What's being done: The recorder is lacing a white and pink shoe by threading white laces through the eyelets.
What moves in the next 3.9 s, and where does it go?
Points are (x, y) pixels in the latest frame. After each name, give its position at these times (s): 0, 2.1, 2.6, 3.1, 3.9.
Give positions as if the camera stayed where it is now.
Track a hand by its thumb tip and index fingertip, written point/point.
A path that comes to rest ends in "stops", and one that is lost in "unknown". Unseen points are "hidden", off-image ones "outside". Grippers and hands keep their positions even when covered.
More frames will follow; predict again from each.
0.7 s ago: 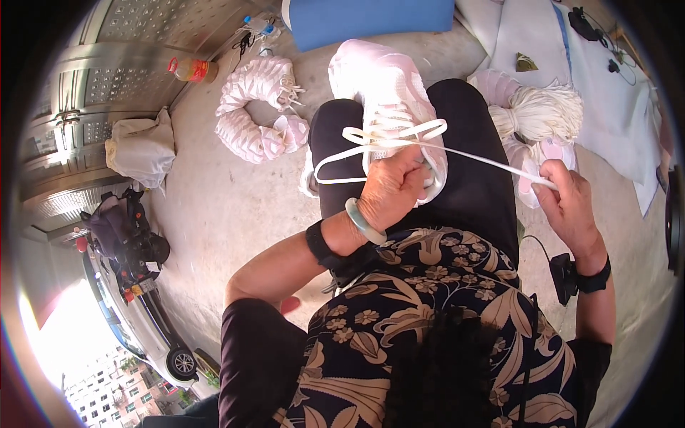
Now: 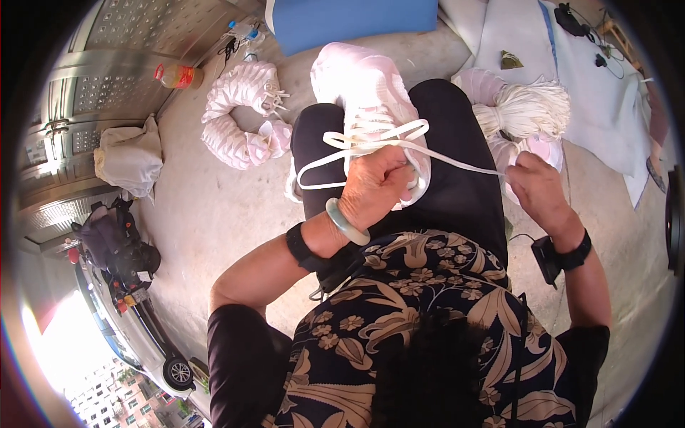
white and pink shoe: (381, 120) (388, 117) (392, 114) (390, 131) (390, 131)
white shoelace: (375, 140) (374, 141) (383, 133) (385, 141) (388, 144)
left hand: (408, 173)/(415, 163) (395, 160)/(404, 158) (392, 158)/(403, 159) (367, 191)/(372, 197) (339, 165)/(345, 142)
right hand: (513, 179)/(514, 177) (415, 155)/(416, 148) (406, 151)/(410, 143) (443, 129)/(438, 134) (447, 142)/(452, 131)

